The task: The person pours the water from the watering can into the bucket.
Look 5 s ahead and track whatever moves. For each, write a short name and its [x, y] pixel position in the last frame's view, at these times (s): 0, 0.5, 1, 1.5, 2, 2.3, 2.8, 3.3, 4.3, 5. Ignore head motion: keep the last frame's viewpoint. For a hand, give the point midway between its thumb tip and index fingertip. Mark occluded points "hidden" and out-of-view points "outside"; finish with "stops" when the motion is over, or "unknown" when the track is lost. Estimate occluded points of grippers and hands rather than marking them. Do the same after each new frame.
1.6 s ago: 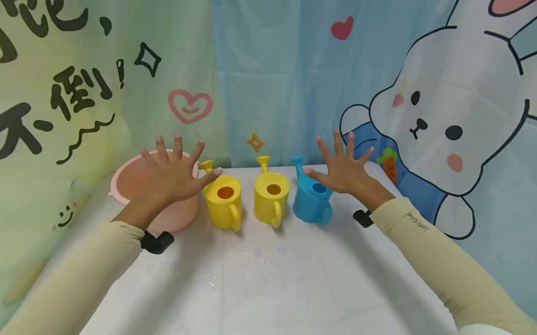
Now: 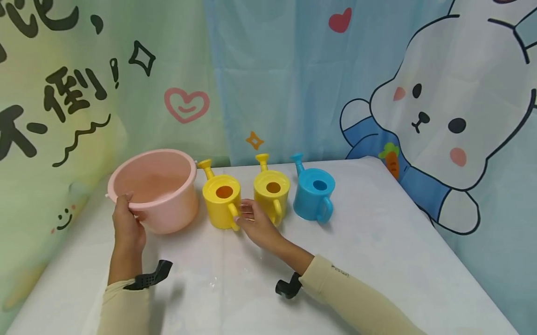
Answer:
yellow watering can: [222, 202] [224, 207] [231, 208] [238, 197] [236, 190] [233, 191] [234, 189] [235, 185] [230, 183] [231, 179]
left hand: [139, 189] [135, 189] [137, 191] [139, 194] [143, 199] [145, 198] [145, 199] [145, 200] [143, 198] [141, 192]
right hand: [245, 208] [240, 218] [250, 214] [259, 207] [261, 197] [261, 191] [259, 180] [257, 171] [248, 165] [246, 160]

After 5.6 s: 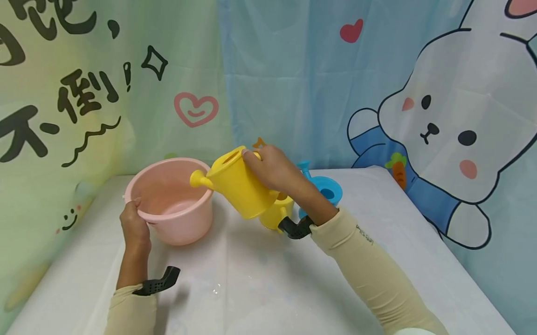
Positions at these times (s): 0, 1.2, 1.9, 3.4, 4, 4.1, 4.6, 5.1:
right hand: [254, 163] [247, 159] [241, 158] [238, 156] stops

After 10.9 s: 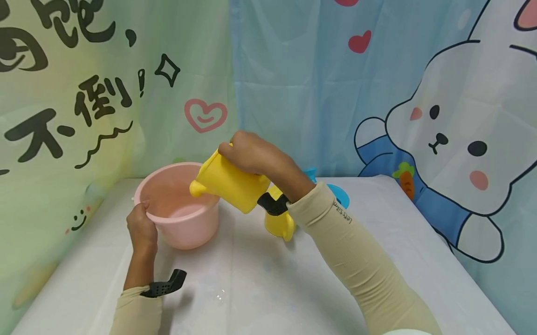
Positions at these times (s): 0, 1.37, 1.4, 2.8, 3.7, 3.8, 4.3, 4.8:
yellow watering can: [233, 181] [231, 180] [231, 180] [232, 184] [236, 191] [236, 191] [243, 189] [252, 189]
right hand: [238, 155] [234, 156] [234, 156] [242, 164] [255, 177] [257, 178] [268, 184] [273, 196]

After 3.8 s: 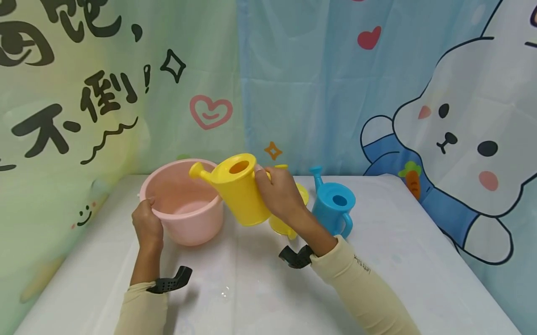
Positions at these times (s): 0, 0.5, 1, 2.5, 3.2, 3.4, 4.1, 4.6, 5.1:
yellow watering can: [243, 190] [249, 187] [258, 188] [252, 213] stops
right hand: [263, 177] [274, 183] [279, 194] [267, 220] [264, 221] [263, 220] [264, 219] [273, 222] [297, 223]

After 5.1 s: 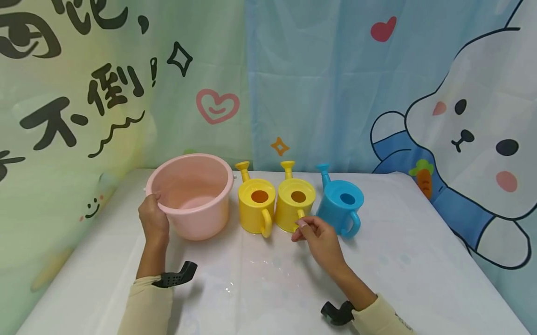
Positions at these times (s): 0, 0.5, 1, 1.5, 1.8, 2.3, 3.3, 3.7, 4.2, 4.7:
yellow watering can: [295, 205] [295, 205] [295, 204] [296, 204] [298, 204] [299, 207] [300, 203] [298, 203] [290, 204] [278, 200]
right hand: [303, 221] [314, 214] [297, 216] [304, 215] [311, 212] [317, 212] [326, 211] [329, 210] [324, 204] [312, 193]

